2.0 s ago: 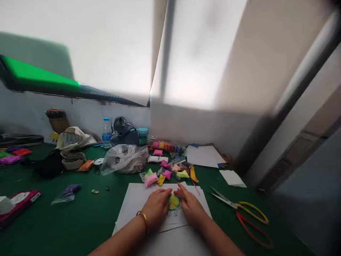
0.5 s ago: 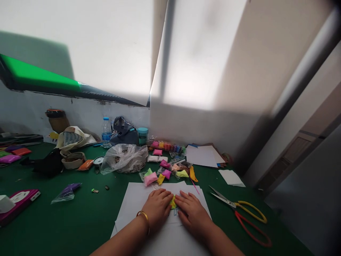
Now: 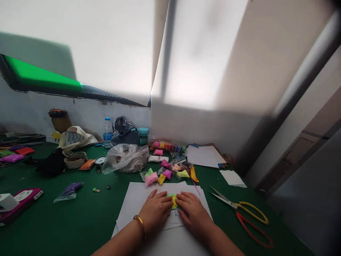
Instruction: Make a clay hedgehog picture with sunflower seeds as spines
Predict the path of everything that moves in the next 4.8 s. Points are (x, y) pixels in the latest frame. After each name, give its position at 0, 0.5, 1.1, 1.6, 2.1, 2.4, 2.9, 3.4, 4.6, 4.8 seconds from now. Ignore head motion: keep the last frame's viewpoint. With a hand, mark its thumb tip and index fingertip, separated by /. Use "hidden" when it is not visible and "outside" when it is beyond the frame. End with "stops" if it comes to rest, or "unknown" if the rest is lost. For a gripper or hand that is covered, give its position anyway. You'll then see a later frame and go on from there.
yellow-green clay piece: (174, 201) (170, 201) (168, 201) (167, 201) (167, 201) (167, 201) (168, 202) stops
left hand: (170, 209)/(177, 206) (161, 211)/(166, 198) (160, 210)/(167, 201) (160, 209)/(167, 201) (160, 208)/(166, 203) (160, 209)/(166, 202) (162, 209)/(167, 202) (166, 208)/(168, 201) (169, 212)/(169, 197) (170, 211)/(169, 198)
right hand: (181, 212)/(174, 200) (177, 217)/(171, 199) (170, 208)/(165, 200) (171, 207)/(165, 201) (171, 206)/(165, 199) (170, 208)/(164, 200) (171, 207)/(167, 198) (172, 207)/(167, 197) (177, 201)/(171, 193) (177, 203)/(171, 198)

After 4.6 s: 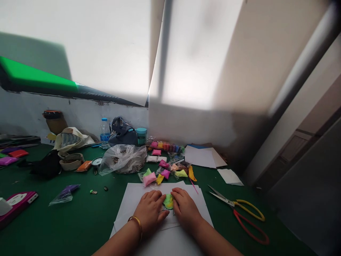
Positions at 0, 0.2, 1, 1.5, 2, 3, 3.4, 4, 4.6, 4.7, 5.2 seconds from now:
left hand: (167, 212)/(168, 197) (168, 210)/(167, 198) (170, 215)/(170, 194) (171, 215)/(173, 198) (169, 216)/(175, 202) (170, 218)/(177, 205) (170, 218)/(177, 203) (162, 214)/(164, 200) (162, 220)/(164, 210) stops
right hand: (175, 201)/(169, 193) (176, 202)/(169, 198) (179, 204)/(170, 185) (181, 202)/(173, 186) (177, 200)/(173, 189) (185, 212)/(173, 204) (184, 212)/(173, 203) (183, 215)/(171, 201) (169, 215)/(160, 207) (169, 215)/(161, 207) (168, 213)/(160, 206)

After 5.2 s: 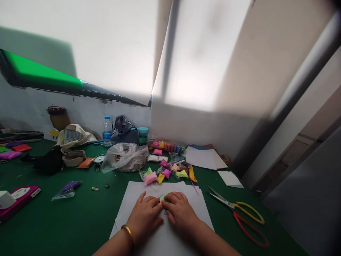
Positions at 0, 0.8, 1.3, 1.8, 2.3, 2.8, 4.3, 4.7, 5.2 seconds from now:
left hand: (161, 220)/(164, 209) (164, 221)/(165, 206) (163, 220)/(165, 207) (163, 217)/(165, 207) (165, 217)/(165, 200) (167, 213)/(164, 204) (163, 213)/(165, 195) (164, 212)/(166, 194) (162, 197)/(160, 198)
right hand: (168, 212)/(161, 205) (169, 202)/(162, 196) (167, 204)/(161, 199) (167, 203)/(161, 196) (170, 201)/(164, 195) (170, 200)/(164, 196) (175, 196)/(170, 191) stops

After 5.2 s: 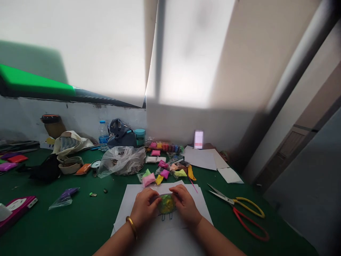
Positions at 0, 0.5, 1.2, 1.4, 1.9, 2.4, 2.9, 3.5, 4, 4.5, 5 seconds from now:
yellow-green clay piece: (167, 204) (166, 206) (166, 207) (166, 209) (167, 210) (166, 213) (165, 213) (167, 213) (166, 210) stops
white card with hedgehog drawing: (166, 213) (166, 216) (165, 218) (165, 220) (165, 220) (164, 223) (164, 223) (165, 225) (165, 221) stops
left hand: (160, 198)/(159, 199) (161, 199)/(161, 203) (161, 197)/(161, 202) (162, 201)/(161, 203) (165, 200)/(165, 203) (167, 200)/(165, 204) (169, 201)/(165, 204) (169, 202)/(164, 205) (170, 200)/(165, 203) (169, 202)/(165, 204) (169, 197)/(165, 202)
right hand: (174, 195)/(169, 190) (170, 200)/(167, 188) (170, 198)/(167, 187) (169, 199)/(166, 188) (170, 199)/(166, 188) (170, 201)/(166, 189) (170, 202)/(165, 190) (171, 200)/(166, 191) (173, 196)/(168, 189) stops

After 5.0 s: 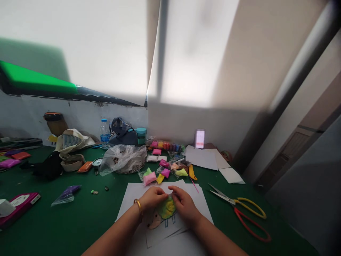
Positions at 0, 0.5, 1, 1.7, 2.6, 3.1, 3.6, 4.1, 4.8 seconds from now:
yellow-green clay piece: (168, 208) (169, 205) (169, 201) (172, 204) (173, 204) (172, 204) (170, 204) (170, 205) (166, 203)
white card with hedgehog drawing: (166, 219) (167, 214) (167, 209) (171, 213) stops
left hand: (170, 196)/(166, 201) (168, 200)/(167, 198) (158, 196)/(160, 192) (164, 214)/(170, 206) (167, 216)/(176, 205) (169, 216)/(177, 203) (165, 219)/(168, 192) stops
right hand: (174, 196)/(168, 188) (176, 193)/(171, 186) (178, 191)/(173, 187) (184, 194)/(176, 191) (183, 204)/(173, 199) (183, 204)/(172, 199) (183, 205)/(173, 200) (181, 207)/(172, 204) (169, 208)/(169, 208)

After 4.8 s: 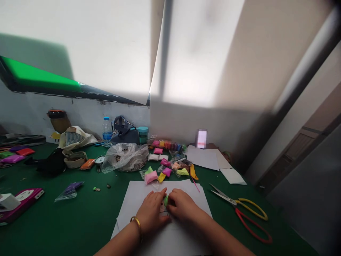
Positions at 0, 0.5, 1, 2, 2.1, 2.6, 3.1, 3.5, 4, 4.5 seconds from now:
yellow-green clay piece: (167, 201) (168, 200) (167, 200) (170, 201) (170, 201) (170, 200) (169, 199) (168, 196) (168, 191) (182, 183)
left hand: (167, 218)/(169, 190) (167, 218)/(168, 189) (167, 220)/(168, 189) (168, 221)/(169, 189) (168, 221)/(169, 189) (168, 222)/(168, 189) (169, 220)/(169, 190) (168, 221)/(167, 187) (168, 220)/(166, 186) (171, 211)/(170, 193)
right hand: (170, 206)/(170, 207) (173, 202)/(172, 202) (173, 202)/(173, 202) (177, 208)/(177, 204) (176, 204)/(176, 203) (172, 206)/(172, 198) (170, 202)/(168, 193) (172, 191)/(170, 191) (169, 193)/(169, 194) (180, 176)/(178, 176)

